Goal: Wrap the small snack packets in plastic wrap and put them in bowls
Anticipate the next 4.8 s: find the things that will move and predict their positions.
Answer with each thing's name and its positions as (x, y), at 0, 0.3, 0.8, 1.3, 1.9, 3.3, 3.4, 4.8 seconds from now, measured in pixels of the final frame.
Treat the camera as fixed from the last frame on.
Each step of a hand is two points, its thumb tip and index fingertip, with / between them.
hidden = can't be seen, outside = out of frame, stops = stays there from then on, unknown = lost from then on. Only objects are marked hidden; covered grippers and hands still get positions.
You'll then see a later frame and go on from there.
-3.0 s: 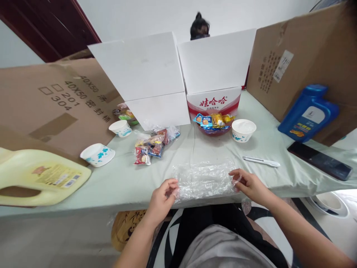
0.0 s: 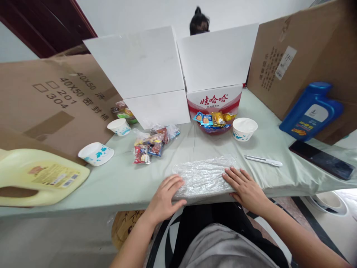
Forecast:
clear plastic wrap sheet: (205, 177) (206, 180) (205, 174) (204, 174) (221, 183) (210, 173) stops
left hand: (182, 196)/(184, 182) (173, 197)/(178, 197) (177, 174)/(175, 167) (201, 185)/(197, 168) (209, 190)/(208, 179) (202, 182)/(203, 172) (198, 174)/(202, 168) (205, 175)/(208, 171)
right hand: (234, 189)/(222, 176) (244, 188)/(237, 188) (234, 166)/(231, 165) (213, 187)/(212, 167) (251, 192)/(242, 185) (205, 162)/(200, 159) (205, 162)/(200, 159) (220, 168)/(213, 166)

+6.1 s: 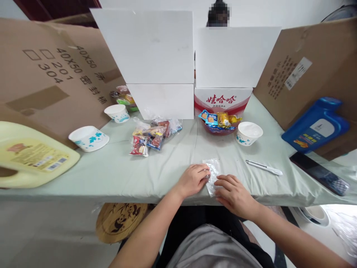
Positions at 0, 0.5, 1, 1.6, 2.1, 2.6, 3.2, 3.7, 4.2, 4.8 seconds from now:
clear plastic wrap sheet: (212, 176) (209, 168) (211, 168) (205, 170) hidden hidden (250, 134) stops
clear plastic wrap sheet: hidden hidden hidden hidden hidden hidden hidden (155, 128) (196, 168) (206, 167)
pink and yellow snack packets: hidden hidden hidden hidden hidden hidden hidden (155, 127) (195, 169) (206, 166)
left hand: (207, 178)/(211, 176) (204, 177)/(209, 179) (204, 175)/(210, 174) (200, 173)/(204, 173) (201, 173)/(204, 175) (201, 174)/(204, 175) (173, 151)/(178, 141) (158, 129)/(156, 124) (201, 165)/(198, 157) (198, 166)/(199, 163)
right hand: (217, 196)/(214, 194) (212, 163)/(209, 163) (216, 157)/(215, 156) (209, 171)/(204, 169) (242, 126)/(242, 126) (242, 113)/(242, 114) (253, 167)/(252, 162) (253, 166)/(251, 162) (253, 166)/(251, 162) (216, 165)/(212, 163)

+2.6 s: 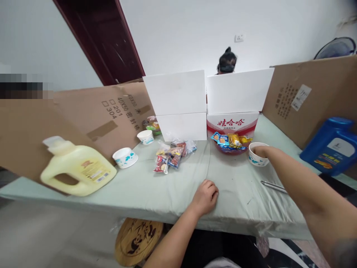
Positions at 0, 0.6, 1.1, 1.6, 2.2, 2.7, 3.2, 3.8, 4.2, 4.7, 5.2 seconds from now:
clear plastic wrap sheet: hidden hidden (175, 148) (211, 186) (220, 185) (225, 186) (209, 185) (217, 186) (218, 195) (218, 196) (215, 194)
pink and yellow snack packets: hidden hidden (175, 147) (210, 187) (220, 185) (224, 185) (220, 186) (222, 186) (222, 187) (222, 187) (219, 184)
left hand: (216, 192)/(219, 194) (190, 168)/(194, 160) (178, 149)/(176, 144) (215, 182)/(212, 175) (213, 184)/(214, 181) (217, 187)/(218, 186) (185, 183)/(185, 180) (204, 189)/(208, 188) (206, 216)/(210, 217) (204, 192)/(205, 182) (211, 192)/(212, 179)
right hand: (251, 133)/(253, 134) (272, 188)/(270, 183) (271, 187)/(269, 183) (271, 187)/(269, 183) (230, 184)/(226, 181) (252, 188)/(251, 179) (230, 197)/(228, 190) (238, 189)/(235, 191) (243, 217)/(244, 214) (237, 202)/(237, 203) (223, 198)/(218, 190)

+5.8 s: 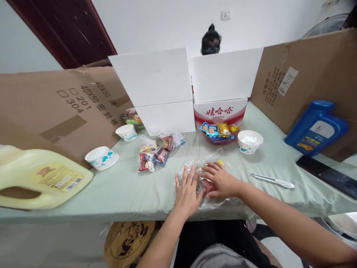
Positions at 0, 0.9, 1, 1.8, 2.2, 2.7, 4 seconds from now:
clear plastic wrap sheet: (205, 181) (215, 183) (214, 183) (207, 192) (204, 187) stops
pink and yellow snack packets: (211, 179) (219, 130) (219, 130) (222, 132) stops
left hand: (203, 188)/(200, 171) (204, 190)/(202, 176) (204, 190)/(202, 176) (199, 178)/(203, 176) (195, 167)/(192, 157) (189, 163)/(185, 156) (179, 164)/(182, 156)
right hand: (206, 191)/(201, 173) (214, 136)/(215, 129) (211, 145)/(210, 140) (208, 186)/(210, 168) (207, 186)/(211, 167) (225, 194)/(228, 173) (229, 206)/(227, 180)

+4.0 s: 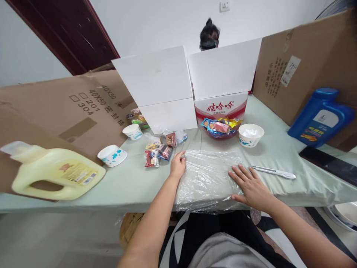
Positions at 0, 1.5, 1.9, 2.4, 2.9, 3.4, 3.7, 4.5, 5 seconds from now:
clear plastic wrap sheet: (209, 180) (217, 174) (216, 171) (214, 169) (214, 168) (213, 168) (212, 169) stops
left hand: (182, 159)/(185, 152) (187, 193)/(190, 192) (189, 171)/(188, 175) (189, 163)/(189, 163) (186, 163)/(187, 162) (187, 161)/(183, 157) (190, 183)/(180, 164) (184, 178)/(189, 174) (184, 181)/(189, 169)
right hand: (231, 196)/(228, 173) (254, 191)/(244, 189) (248, 172)/(246, 168) (237, 164)/(240, 156) (242, 164)/(240, 159) (240, 164)/(240, 163) stops

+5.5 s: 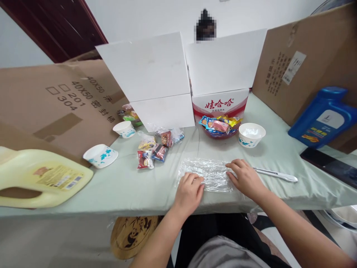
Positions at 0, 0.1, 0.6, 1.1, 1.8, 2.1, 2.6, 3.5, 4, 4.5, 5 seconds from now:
clear plastic wrap sheet: (209, 175) (209, 175) (211, 177) (211, 174) (217, 183) (217, 181) (217, 179) (231, 198) (217, 179) (219, 177) (215, 175)
left hand: (199, 184)/(203, 180) (204, 188)/(209, 184) (205, 190)/(209, 185) (204, 189)/(206, 184) (182, 198)/(185, 199) (186, 177)/(189, 176) (194, 173)/(194, 168) (221, 195)/(224, 189) (218, 204)/(218, 183) (221, 207)/(224, 198) (212, 179)/(216, 179)
right hand: (229, 171)/(227, 166) (232, 170)/(231, 166) (204, 166)/(199, 162) (224, 188)/(221, 175) (258, 194)/(250, 192) (249, 176)/(245, 169) (238, 181)/(236, 169) (260, 227)/(249, 229) (212, 164)/(210, 162) (216, 159)/(214, 157) (217, 186)/(214, 182)

